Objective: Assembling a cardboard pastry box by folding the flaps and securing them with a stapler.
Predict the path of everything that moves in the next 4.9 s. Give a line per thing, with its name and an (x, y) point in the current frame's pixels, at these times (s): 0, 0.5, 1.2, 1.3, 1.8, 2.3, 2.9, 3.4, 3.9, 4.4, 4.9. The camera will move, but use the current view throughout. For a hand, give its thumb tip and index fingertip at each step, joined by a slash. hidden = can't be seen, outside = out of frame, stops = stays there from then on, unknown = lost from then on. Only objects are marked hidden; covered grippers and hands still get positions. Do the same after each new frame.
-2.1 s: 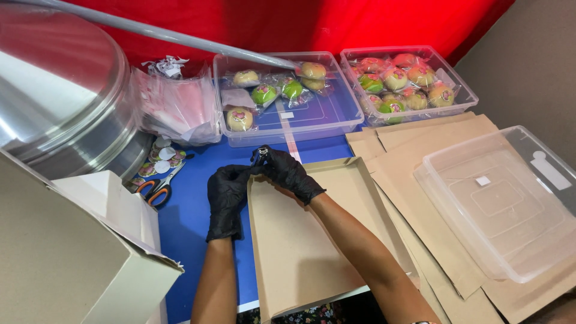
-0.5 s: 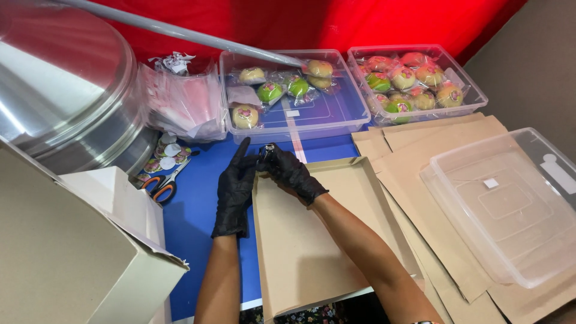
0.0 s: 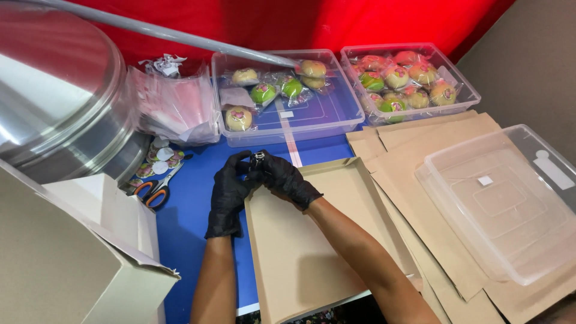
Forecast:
brown cardboard box tray: (322, 237) (323, 235) (301, 233) (299, 235) (295, 238) (273, 256) stops
small metal stapler: (257, 161) (257, 160) (311, 129) (336, 123) (331, 157) (315, 165) (305, 164) (307, 167) (309, 168) (310, 168) (319, 155)
left hand: (260, 178)/(252, 150) (260, 179)/(251, 161) (234, 180)/(242, 164) (228, 178)/(237, 165) (265, 173)/(264, 165) (304, 167)/(298, 165) (300, 171)/(299, 167) stops
right hand: (257, 173)/(256, 171) (263, 175)/(263, 177) (300, 133)/(301, 130) (326, 127)/(328, 120) (325, 162)/(325, 150) (306, 175)/(308, 163) (303, 173)/(304, 157) (303, 175)/(307, 165) (304, 175)/(308, 166) (305, 178)/(307, 165) (309, 164)/(314, 154)

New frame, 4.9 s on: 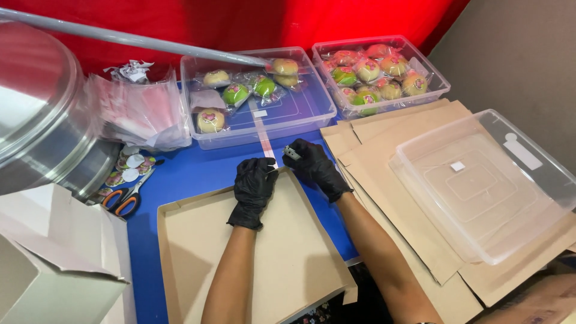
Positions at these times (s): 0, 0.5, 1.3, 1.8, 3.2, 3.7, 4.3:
small metal stapler: (292, 153) (292, 158) (310, 153) (300, 145) (282, 156) stops
left hand: (275, 171)/(273, 164) (276, 171)/(277, 163) (274, 169)/(271, 166) (276, 169)/(272, 167) (277, 168)/(274, 167) (284, 172)/(272, 155) (289, 169)/(278, 152)
right hand: (282, 163)/(287, 152) (284, 168)/(290, 158) (310, 136)/(301, 146) (293, 147)/(294, 138) (288, 145)/(278, 149) (286, 139)/(276, 151) (283, 155)/(276, 156)

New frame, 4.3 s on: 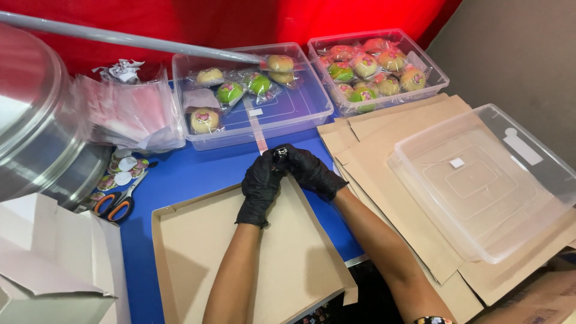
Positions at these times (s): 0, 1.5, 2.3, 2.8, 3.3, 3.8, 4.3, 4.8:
brown cardboard box tray: (248, 257) (282, 225) (267, 252) (264, 260) (264, 261) (263, 267) (287, 258) (296, 263)
small metal stapler: (280, 157) (331, 134) (299, 164) (288, 165) (284, 167) (258, 168) (248, 168) (251, 168)
left hand: (286, 169)/(275, 152) (223, 175)/(225, 164) (281, 162)/(283, 152) (269, 162)/(267, 162) (266, 167)/(265, 163) (257, 169)/(254, 162) (241, 169)/(238, 163) (241, 190)/(239, 194)
right hand: (280, 156)/(273, 157) (324, 143)/(321, 139) (288, 173)/(298, 160) (274, 175)/(285, 160) (278, 177)/(281, 170) (260, 178)/(257, 167) (246, 180)/(245, 166) (252, 176)/(250, 164)

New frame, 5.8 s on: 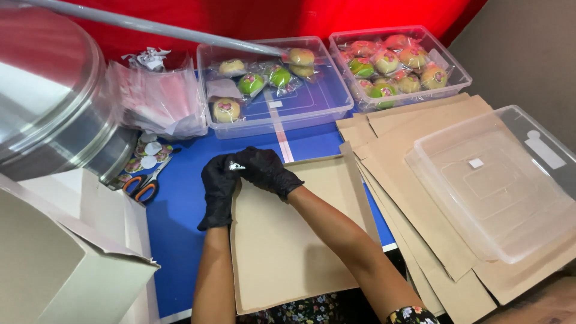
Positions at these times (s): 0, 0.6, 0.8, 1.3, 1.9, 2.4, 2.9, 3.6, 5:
brown cardboard box tray: (301, 232) (303, 224) (305, 224) (308, 222) (306, 224) (303, 223) (304, 218) (299, 224) (300, 226)
small metal stapler: (238, 166) (255, 212) (252, 208) (266, 180) (260, 182) stops
left hand: (234, 159)/(233, 158) (229, 153)/(235, 156) stops
right hand: (236, 174)/(232, 163) (243, 207)/(241, 199) (243, 207)/(242, 198) (247, 205)/(235, 190) (268, 285)/(252, 293) (251, 234)/(236, 214) (245, 293)/(244, 269) (241, 256)/(238, 247) (245, 285)/(244, 264)

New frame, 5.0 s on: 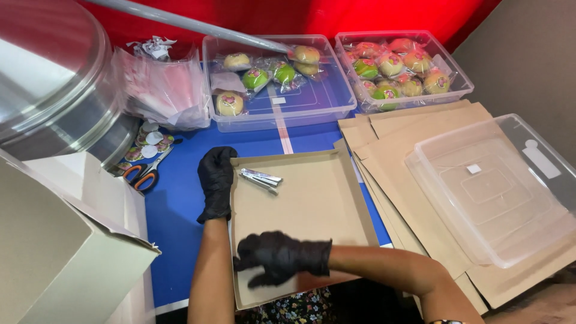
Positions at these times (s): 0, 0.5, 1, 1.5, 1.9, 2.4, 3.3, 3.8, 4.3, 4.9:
right hand: (242, 279)/(242, 258) (238, 231)/(240, 216) (233, 205)/(228, 195) (251, 201)/(241, 186) (244, 189)/(237, 184) (241, 239)/(242, 227) (237, 228)/(236, 212) (233, 198)/(235, 189) (235, 168)/(238, 150) (244, 158)/(246, 142)

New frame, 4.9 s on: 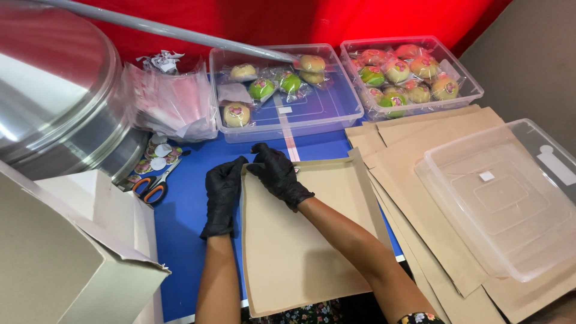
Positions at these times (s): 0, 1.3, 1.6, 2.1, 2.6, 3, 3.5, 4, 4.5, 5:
small metal stapler: hidden (274, 175) (277, 182) (250, 147) (244, 155) (249, 149) (245, 156) (241, 155) (245, 155) (245, 159)
left hand: (242, 160)/(243, 156) (243, 162)/(239, 159) (246, 163)/(240, 161) (246, 161)/(241, 160) (245, 160)/(240, 160) (245, 159)/(240, 160) (244, 160)/(240, 160) (245, 160)/(240, 160) (250, 169)/(247, 150) (251, 174)/(249, 159)
right hand: (250, 168)/(251, 152) (284, 191)/(287, 171) (287, 191)/(289, 180) (253, 152)/(256, 149) (249, 162)/(252, 162) (254, 154)/(255, 150) (249, 165)/(253, 161) (246, 163)/(248, 159) (246, 165)/(247, 155) (244, 167)/(244, 154)

